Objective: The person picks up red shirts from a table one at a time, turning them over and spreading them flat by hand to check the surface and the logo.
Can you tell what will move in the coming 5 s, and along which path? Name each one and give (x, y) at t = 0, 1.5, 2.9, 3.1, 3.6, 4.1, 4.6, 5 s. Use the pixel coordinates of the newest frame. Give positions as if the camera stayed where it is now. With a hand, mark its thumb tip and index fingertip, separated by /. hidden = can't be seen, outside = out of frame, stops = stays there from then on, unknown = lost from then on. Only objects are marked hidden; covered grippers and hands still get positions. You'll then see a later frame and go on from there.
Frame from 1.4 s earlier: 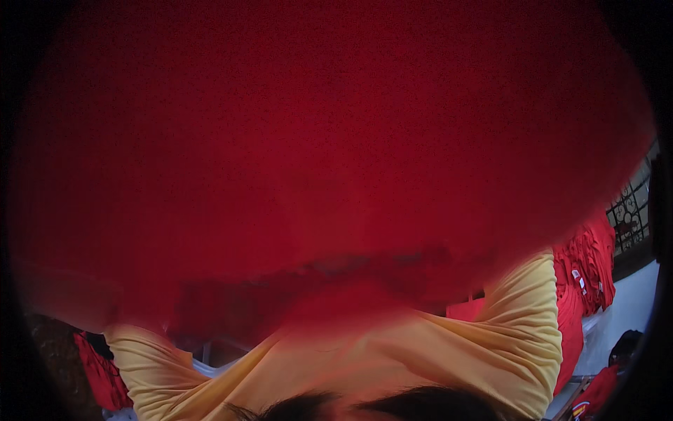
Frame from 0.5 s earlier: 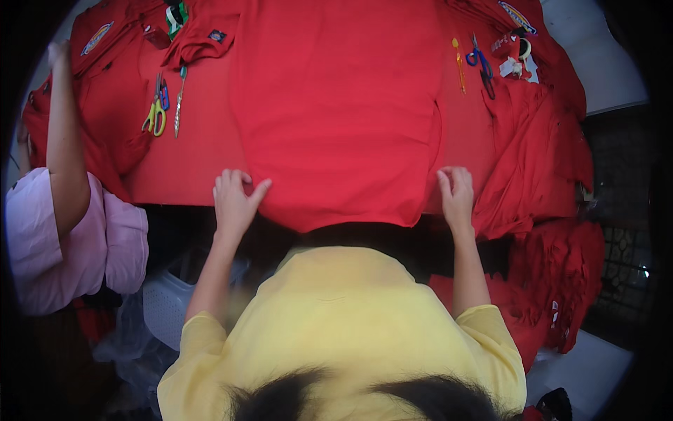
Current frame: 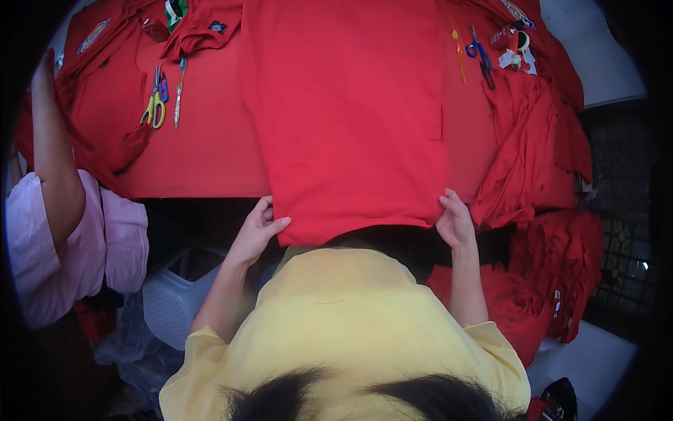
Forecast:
red Dickies shirt: (349, 121) (337, 106) (333, 122) (339, 65) (332, 56) (230, 147) (300, 71) (334, 81)
left hand: (286, 215)/(281, 196) (259, 195)/(249, 171) (205, 150)/(223, 134) (232, 104)/(227, 95) (212, 68)/(210, 67) (56, 193)/(33, 171) unknown
right hand: (445, 196)/(445, 188) (433, 183)/(431, 172) (470, 147)/(458, 138) (444, 126)/(443, 116) (460, 91)/(466, 98) (573, 115)/(578, 96) (586, 68)/(586, 53) (466, 136)/(469, 127)

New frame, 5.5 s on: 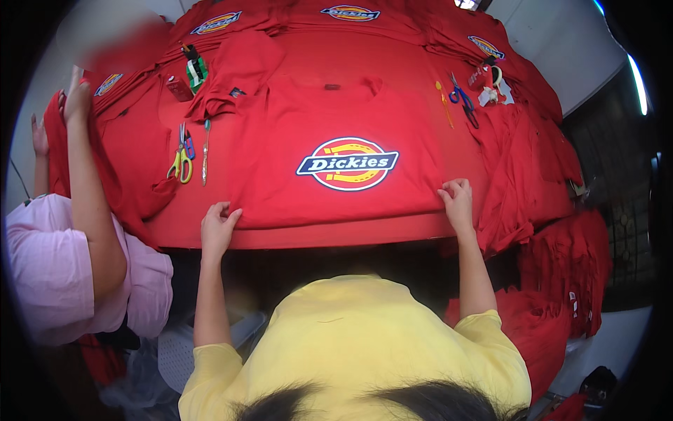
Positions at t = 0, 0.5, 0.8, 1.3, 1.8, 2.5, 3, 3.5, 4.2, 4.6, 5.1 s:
red Dickies shirt: (339, 156) (340, 156) (340, 156) (336, 159) (315, 119) (332, 153) (351, 90) (350, 181) (352, 184) (347, 183) (349, 171)
left hand: (239, 210)/(226, 201) (254, 195)/(245, 183) (240, 195)/(230, 189) (239, 220)/(225, 211) (116, 134)/(109, 109) (147, 68)/(156, 64) (91, 101)/(102, 83) (237, 244)/(233, 243) (267, 175)/(263, 165) (284, 107)/(279, 104) (289, 103)/(283, 103)
right hand: (444, 191)/(447, 186) (407, 189)/(406, 178) (418, 174)/(422, 170) (437, 195)/(439, 199) (520, 89)/(513, 75) (525, 88)/(516, 86) (560, 82)/(552, 69) (453, 225)/(460, 221) (445, 162)/(442, 157) (386, 99)/(387, 98) (386, 97)/(390, 98)

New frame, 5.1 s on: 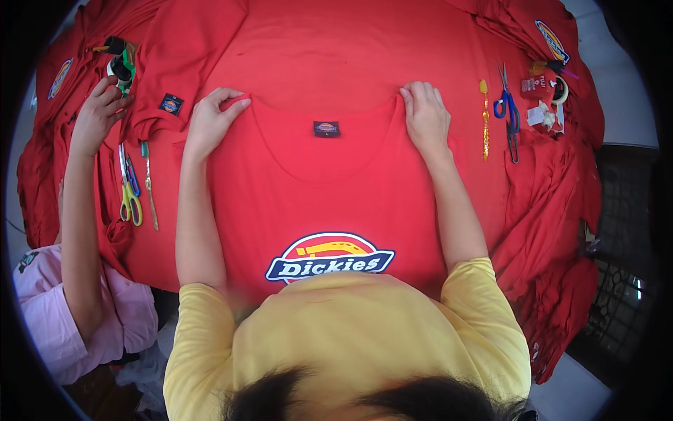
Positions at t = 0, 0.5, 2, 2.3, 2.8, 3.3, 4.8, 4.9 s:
left hand: (246, 101)/(240, 96) (244, 102)/(234, 100) (241, 92)/(231, 93) (246, 100)/(233, 99) (251, 97)/(233, 95) (269, 136)/(268, 125) (277, 242)/(277, 222) (277, 241)/(277, 222)
right hand: (400, 91)/(407, 92) (392, 95)/(402, 93) (384, 89)/(391, 86) (379, 93)/(387, 86) (374, 86)/(388, 81) (370, 127)/(373, 122) (345, 220)/(352, 183) (343, 219)/(351, 182)

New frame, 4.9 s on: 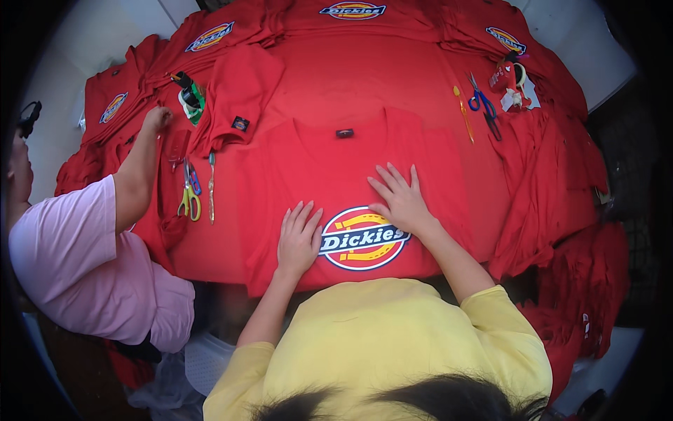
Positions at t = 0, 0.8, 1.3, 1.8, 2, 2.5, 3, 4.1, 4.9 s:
red Dickies shirt: (352, 205) (353, 203) (357, 200) (352, 182) (354, 185) (353, 197) (355, 198) (353, 201) (356, 205)
left hand: (318, 229)/(318, 211) (318, 228)/(318, 211) (291, 139)/(289, 126) (286, 132)/(281, 130) (287, 128)/(281, 126) (287, 123)/(279, 122) (292, 144)/(288, 129) (328, 207)/(325, 177) (288, 125)/(282, 119)
right hand: (371, 206)/(373, 174) (365, 189)/(369, 165) (381, 106)/(388, 105) (394, 90)/(400, 93) (383, 93)/(391, 94) (384, 122)/(383, 109) (377, 181)/(363, 167) (371, 204)/(364, 184) (392, 108)/(392, 104)

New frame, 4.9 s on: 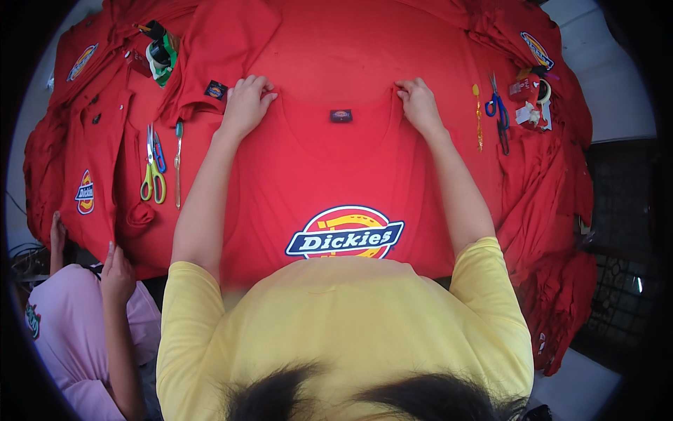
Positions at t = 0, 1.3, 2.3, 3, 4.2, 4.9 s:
left hand: (273, 93)/(267, 85) (338, 219)/(346, 196) (379, 213)/(374, 172) (270, 91)/(259, 91) (275, 112)/(269, 96) (274, 117)/(268, 95)
right hand: (400, 91)/(401, 86) (402, 185)/(406, 170) (402, 119)/(398, 102) (395, 83)/(401, 82) (329, 166)/(332, 152) (361, 170)/(369, 168)

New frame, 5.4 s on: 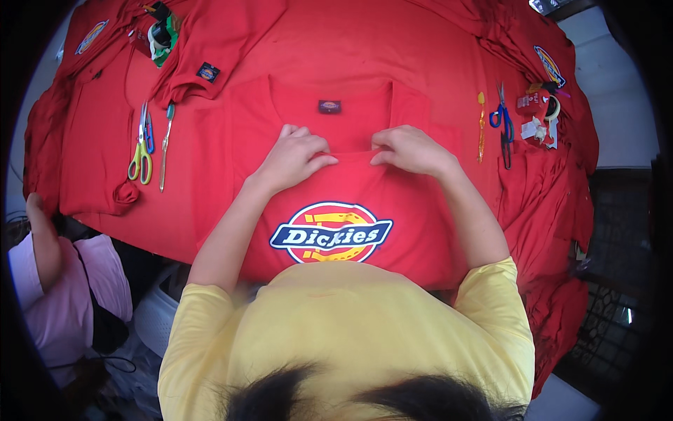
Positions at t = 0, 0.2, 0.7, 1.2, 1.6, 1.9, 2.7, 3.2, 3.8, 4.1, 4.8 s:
red Dickies shirt: (331, 189) (331, 191) (331, 188) (333, 184) (332, 189) (331, 186) (332, 199) (339, 221) (332, 195) (332, 195) (331, 203)
left hand: (330, 161)/(320, 156) (326, 159)/(313, 156) (258, 82)/(249, 76) (259, 81)/(245, 76) (261, 101)/(259, 83) (273, 128)/(269, 103) (209, 242)/(199, 237) (234, 249)/(217, 229) (267, 119)/(268, 96) (266, 115)/(264, 92) (270, 143)/(263, 124)
right hand: (378, 162)/(384, 154) (390, 167)/(398, 161) (397, 88)/(400, 86) (411, 81)/(421, 84) (395, 103)/(399, 88) (389, 130)/(395, 105) (440, 246)/(450, 242) (443, 259)/(454, 248) (405, 96)/(411, 94) (400, 89)/(414, 88) (365, 209)/(364, 194)

